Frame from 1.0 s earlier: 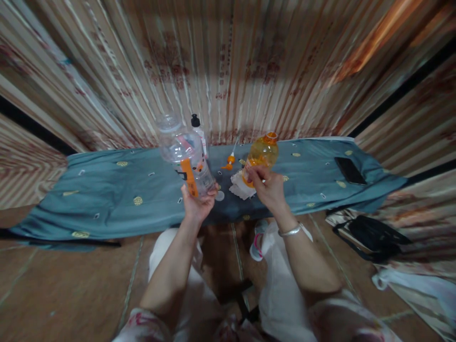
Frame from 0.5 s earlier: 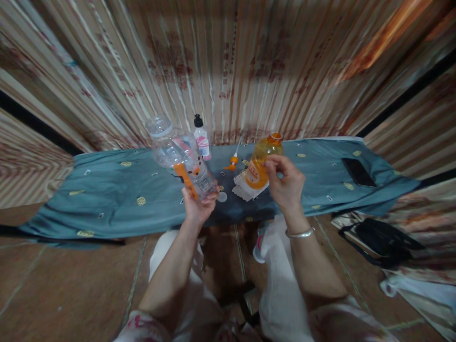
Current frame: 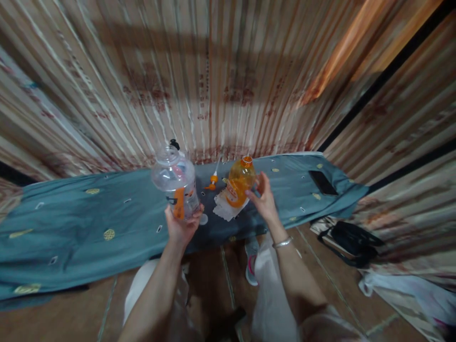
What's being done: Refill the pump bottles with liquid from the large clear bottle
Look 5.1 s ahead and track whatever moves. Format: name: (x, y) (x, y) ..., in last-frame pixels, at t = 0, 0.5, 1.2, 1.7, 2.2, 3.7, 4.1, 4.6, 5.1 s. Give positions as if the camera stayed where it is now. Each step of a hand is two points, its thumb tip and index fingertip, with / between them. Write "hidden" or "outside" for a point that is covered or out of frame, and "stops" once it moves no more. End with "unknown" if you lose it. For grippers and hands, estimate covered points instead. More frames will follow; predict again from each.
large clear plastic bottle: (177, 184) (191, 189) (178, 190) (169, 192) (155, 196) (149, 197) stops
orange translucent bottle: (240, 181) (240, 181) (232, 182) (225, 184) stops
left hand: (173, 200)/(193, 195) (170, 202)/(184, 195) (151, 201)/(152, 196) (141, 205)/(144, 202) (125, 206)/(128, 199) (125, 208)/(123, 199) (122, 210)/(120, 198) (127, 207)/(117, 192) (126, 207)/(114, 190)
right hand: (245, 190)/(259, 172) (232, 195)/(244, 180) (228, 195)/(236, 180) (224, 196)/(231, 180) (220, 198)/(229, 180) (226, 200)/(231, 180) stops

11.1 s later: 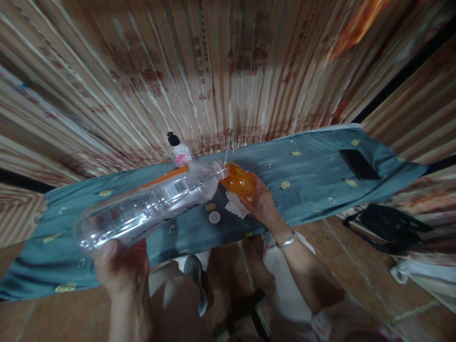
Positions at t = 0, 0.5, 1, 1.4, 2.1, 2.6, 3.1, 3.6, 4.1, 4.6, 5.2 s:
large clear plastic bottle: (148, 206) (148, 206) (149, 206) (149, 206) (150, 205) (160, 201) (180, 196) (197, 193) (190, 193) (183, 195) (186, 196)
orange translucent bottle: (239, 181) (239, 181) (239, 181) (239, 180) (239, 180) (239, 180) (241, 179) (256, 172) (258, 169) (255, 173) (243, 184)
left hand: (125, 231)/(91, 205) (126, 232)/(90, 206) (126, 230)/(97, 202) (126, 231)/(93, 203) (126, 230)/(99, 204) (132, 225)/(128, 208) (149, 214)/(153, 206) (172, 209)/(182, 202) (167, 210)/(179, 201) (164, 215)/(183, 205) (169, 215)/(182, 207)
right hand: (239, 194)/(246, 173) (239, 193)/(247, 173) (238, 193)/(246, 173) (238, 193)/(247, 173) (239, 194)/(247, 173) (239, 193)/(247, 173) (240, 192)/(247, 172) (246, 187)/(259, 170) (246, 180)/(259, 169) (247, 188)/(268, 163) (171, 225)/(191, 176)

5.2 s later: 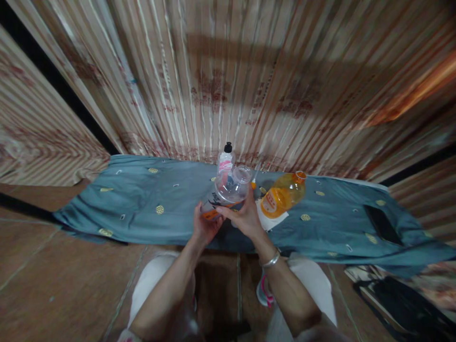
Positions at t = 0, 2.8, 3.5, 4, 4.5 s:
large clear plastic bottle: (228, 191) (207, 184) stops
orange translucent bottle: (283, 196) (279, 187) (264, 191) (272, 193) (272, 195)
white paper tissue: (271, 219) (268, 211) (265, 212) (286, 189) (272, 177)
left hand: (203, 202)/(214, 200) (274, 204)/(258, 186) (260, 210)/(245, 191) (270, 214)/(255, 191) (269, 217)/(257, 195)
right hand: (216, 208)/(239, 176) (277, 209)/(276, 206) (268, 212)/(272, 210) (283, 195)/(282, 195) (281, 160)/(262, 177)

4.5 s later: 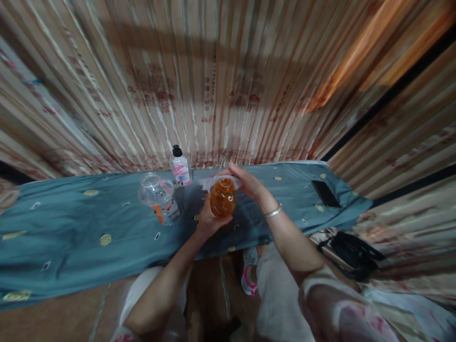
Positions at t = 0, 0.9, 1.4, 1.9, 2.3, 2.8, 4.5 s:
white paper tissue: (219, 180) (226, 195) (230, 205) (233, 214) (236, 220) (238, 203) (233, 212)
right hand: (225, 160)/(215, 180) (221, 219)/(208, 205) (210, 184)/(207, 188) unknown

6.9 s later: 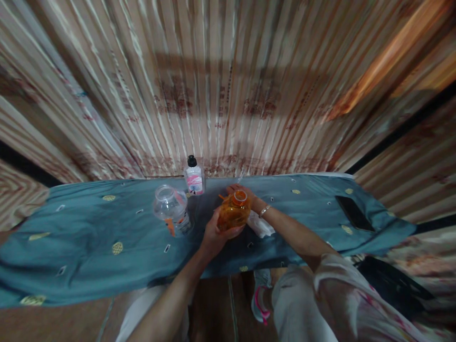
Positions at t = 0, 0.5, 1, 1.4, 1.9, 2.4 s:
orange pump head with tube: hidden (318, 188) (405, 207) (366, 136) (249, 187) (244, 191)

